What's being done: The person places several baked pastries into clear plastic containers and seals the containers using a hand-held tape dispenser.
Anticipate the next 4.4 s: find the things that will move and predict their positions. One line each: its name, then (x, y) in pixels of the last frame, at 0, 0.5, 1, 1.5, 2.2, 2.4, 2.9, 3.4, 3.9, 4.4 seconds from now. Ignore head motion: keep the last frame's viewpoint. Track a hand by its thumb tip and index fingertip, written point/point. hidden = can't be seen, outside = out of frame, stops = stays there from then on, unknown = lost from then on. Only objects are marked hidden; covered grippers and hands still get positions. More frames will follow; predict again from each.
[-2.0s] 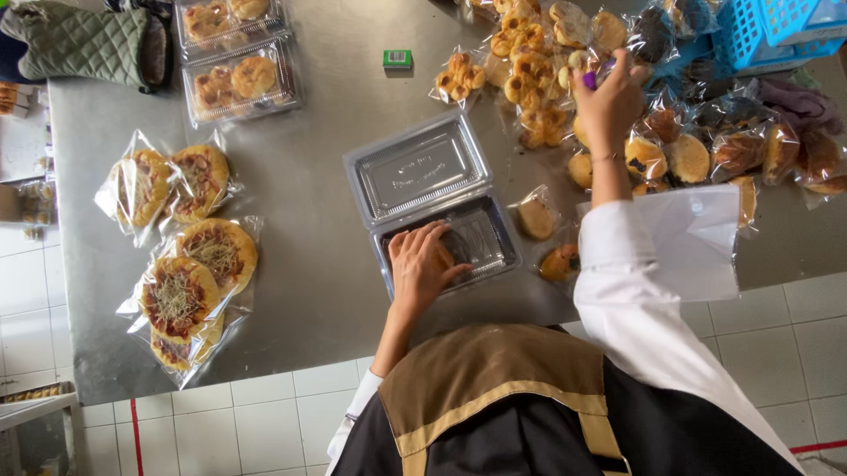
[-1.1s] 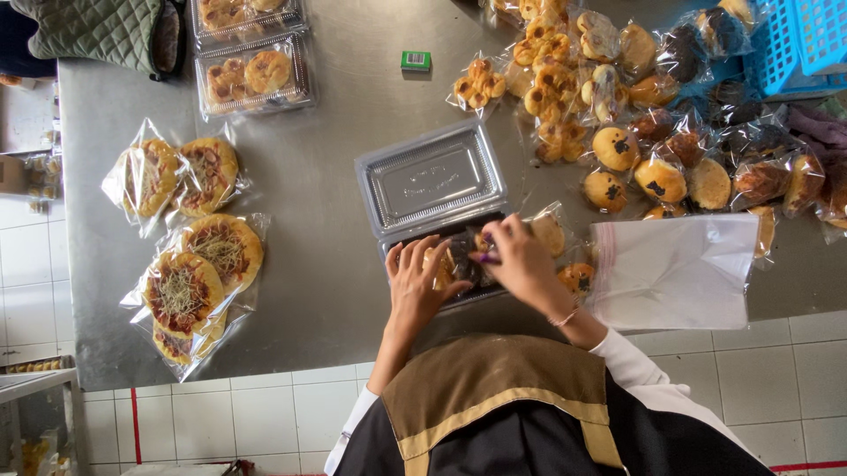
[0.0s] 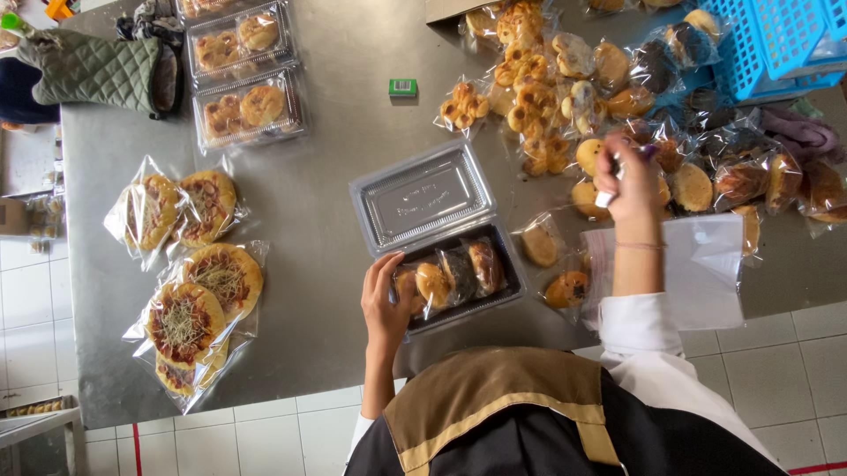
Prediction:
purple stapler: (641, 155) (594, 98) (607, 163) (600, 68) (503, 118) (561, 89) (504, 251) (472, 301) (472, 301) (571, 263)
wrapped flower-shaped pastry: (581, 106) (585, 93) (440, 274) (431, 278) (439, 279) (441, 277) (437, 277) (422, 291) stops
wrapped round golden pastry: hidden hidden hidden (533, 67) (527, 72) (534, 79) (476, 264) (473, 265) (473, 264) (480, 274)
left hand: (412, 273)/(400, 256) (404, 278)/(397, 260) (450, 281)/(435, 255) (453, 318)/(437, 287) (461, 297)/(430, 246) (463, 298)/(429, 245) (460, 293)/(435, 248) (373, 183)/(364, 172) (366, 172)/(364, 170) (434, 303)/(428, 269)
right hand: (574, 161)/(598, 148) (578, 109)/(588, 100) (574, 154)/(569, 144) (573, 60)/(602, 55) (513, 108)/(508, 86) (538, 85)/(551, 86) (492, 249)/(493, 228) (455, 285)/(458, 266) (454, 283)/(459, 264) (547, 247)/(564, 230)

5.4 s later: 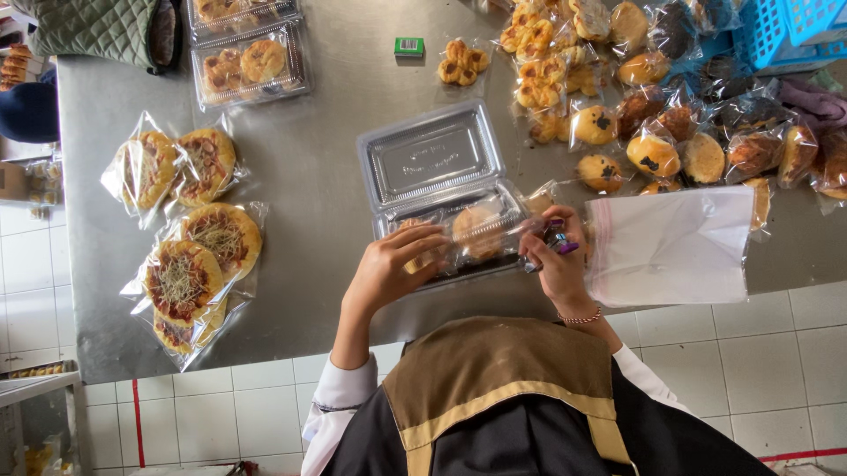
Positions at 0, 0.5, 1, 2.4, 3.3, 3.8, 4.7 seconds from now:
purple stapler: (556, 242) (553, 237) (546, 236) (532, 283) (590, 240) (534, 228) (523, 247)
clear plastic clamshell container: (454, 234) (453, 235) (453, 234) (449, 252) (443, 233) (421, 168) (402, 178)
wrapped flower-shaped pastry: (417, 246) (414, 240) (413, 237) (418, 264) (428, 269) (449, 216) (436, 217)
wrapped round golden pastry: (478, 230) (477, 231) (478, 229) (475, 238) (456, 199) (407, 138) (381, 144)
left hand: (444, 262)/(446, 238) (431, 268)/(452, 252) (455, 267)/(454, 237) (458, 235)/(423, 216) (413, 246)/(405, 169) (419, 215)/(394, 156) (416, 223)/(374, 171)
right hand: (529, 237)/(543, 218) (524, 227)/(536, 206) (516, 241)/(529, 208) (503, 273)/(510, 254) (565, 234)/(593, 207) (496, 229)/(509, 204) (531, 242)/(502, 239)

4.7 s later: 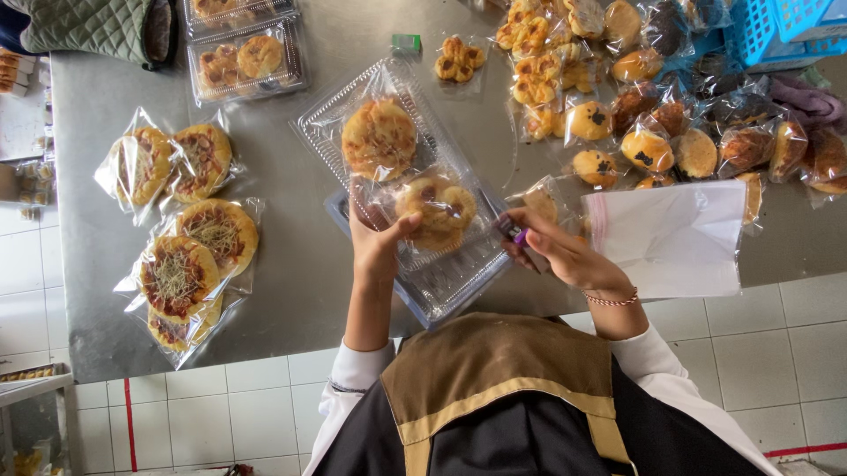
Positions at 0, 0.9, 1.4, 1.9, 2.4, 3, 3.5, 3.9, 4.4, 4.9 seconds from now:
purple stapler: (521, 239) (576, 191) (540, 224) (551, 227) (548, 239) (550, 239) (515, 213) (490, 172) (550, 199) (547, 204)
clear plastic clamshell container: (401, 172) (432, 199) (449, 243) (453, 250) (461, 253) (461, 251) (453, 228) (392, 65) outside outside
wrapped flower-shaped pastry: (435, 212) (455, 246) (448, 286) (438, 282) (444, 282) (444, 280) (449, 264) (361, 91) outside outside
wrapped round golden pastry: (380, 139) (433, 169) (453, 235) (463, 240) (473, 244) (472, 244) (454, 192) (406, 18) outside outside
left hand: (416, 216)/(374, 166) (439, 253)/(403, 164) (440, 242)/(421, 177) (452, 253)/(436, 186) (470, 256)/(451, 195) (469, 260)/(453, 198) (389, 189)/(406, 172) (389, 143)/(374, 117) outside outside
right hand: (530, 234)/(501, 232) (572, 194)/(551, 175) (510, 245)/(521, 207) (537, 258)/(530, 213) (532, 262)/(546, 224) (533, 260)/(541, 240) (492, 213)/(499, 190) (473, 169)/(474, 169) (539, 185)/(536, 176) (536, 193)/(535, 191)

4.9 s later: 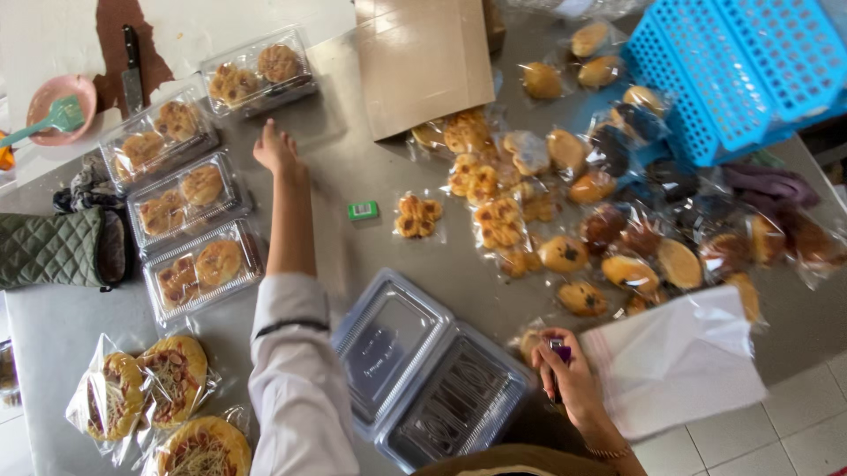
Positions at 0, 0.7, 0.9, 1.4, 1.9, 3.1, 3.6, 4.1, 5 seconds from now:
purple stapler: (559, 354) (559, 264) (557, 314) (547, 149) (543, 114) (606, 222) (562, 309) (590, 261) (488, 393)
clear plastic clamshell container: (423, 377) (423, 377) (423, 377) (423, 377) (429, 365) (424, 349) stops
wrapped yellow bun with dark topping: (562, 254) (554, 255) (533, 289) (425, 447) (413, 426) (402, 403) stops
wrapped golden oval bun: (541, 79) (541, 79) (541, 79) (541, 79) (526, 97) (437, 399) (433, 402) (429, 394) (429, 394)
wrapped brown bun: (602, 227) (602, 227) (602, 227) hidden hidden (591, 235) (536, 298) (454, 387) (454, 387)
wrapped dark bun: hidden hidden hidden hidden hidden (674, 196) hidden hidden (486, 378)
left hand: (266, 113)/(275, 125) (396, 451)/(347, 438) (420, 458)/(365, 450) (437, 440)/(420, 433) (419, 417)/(403, 405) (472, 429)/(453, 425) (449, 422)/(422, 400) (455, 419)/(439, 398) (470, 407)/(445, 386)
right hand: (545, 346)/(541, 337) (560, 274)/(554, 248) (520, 320)/(546, 281) (528, 153)/(544, 128) (516, 109)/(541, 72) (584, 228)/(620, 224) (534, 311)/(558, 281) (573, 254)/(594, 249) (473, 392)/(479, 362)

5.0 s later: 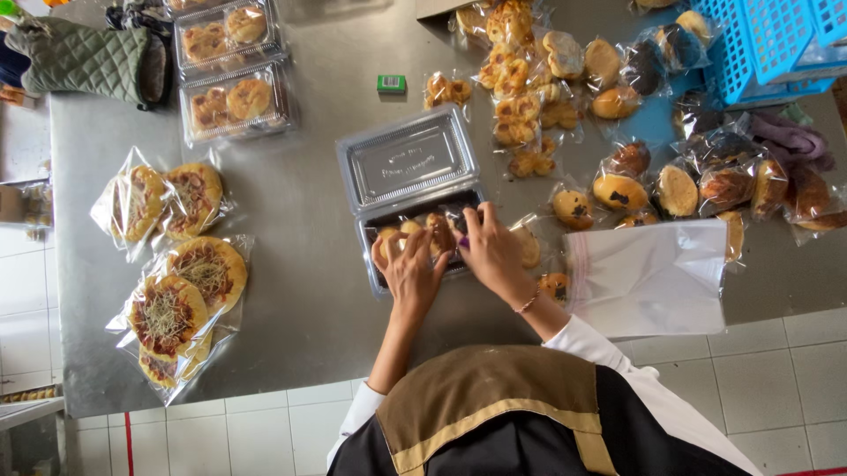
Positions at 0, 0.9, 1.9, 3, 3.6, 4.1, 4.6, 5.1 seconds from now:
purple stapler: (464, 242) (480, 173) (561, 55) (444, 251) (438, 267) (439, 267) (550, 241) (454, 286)
clear plastic clamshell container: (420, 205) (420, 205) (420, 205) (420, 205) (423, 201) (423, 199) (429, 247) (433, 248)
wrapped flower-shaped pastry: (515, 119) (442, 190) (397, 246) (400, 244) (400, 244) (400, 244) (400, 244) (402, 256)
wrapped round golden pastry: hidden hidden (542, 58) (449, 219) (451, 229) stops
left hand: (446, 254)/(428, 230) (419, 245)/(381, 210) (386, 246)/(376, 229) (372, 181)/(344, 151) (366, 143)/(364, 128) (350, 140)/(353, 131) (392, 248)/(399, 220) (432, 245)/(395, 210)
right hand: (452, 239)/(463, 212) (455, 175)/(466, 144) (541, 60)/(558, 60) (426, 251)/(428, 216) (422, 265)/(426, 231) (421, 267)/(428, 232) (517, 236)/(563, 189) (433, 289)/(442, 259)

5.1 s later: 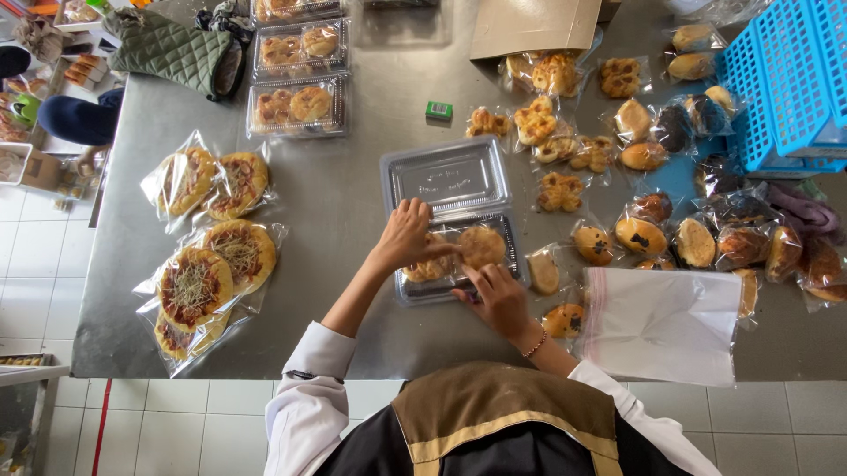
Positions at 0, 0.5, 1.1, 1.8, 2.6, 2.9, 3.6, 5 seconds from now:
purple stapler: (474, 294) (488, 306) (519, 280) (518, 265) (518, 262) (520, 264) (555, 211) (554, 231)
clear plastic clamshell container: (458, 258) (456, 265) (463, 233) (429, 210) (430, 208) (432, 211) (459, 245) (449, 270)
wrapped flower-shaped pastry: (426, 262) (427, 284) (463, 269) (452, 242) (456, 244) (455, 253) (456, 291) (435, 306)
wrapped round golden pastry: (480, 247) (481, 253) (467, 204) (411, 173) (414, 172) (420, 175) (460, 220) (461, 249)
left hand: (457, 254)/(427, 219) (445, 263)/(440, 245) (447, 262)/(431, 204) (434, 242)/(402, 194) (443, 245)/(402, 192) (437, 250)/(396, 194) (451, 225)/(453, 188) (459, 250)/(461, 212)
right hand: (453, 294)/(466, 266) (467, 309)/(485, 280) (490, 277)/(514, 237) (529, 247)/(502, 246) (511, 267)/(512, 274) (522, 273)/(511, 276) (516, 220)/(535, 196) (557, 233)/(543, 239)

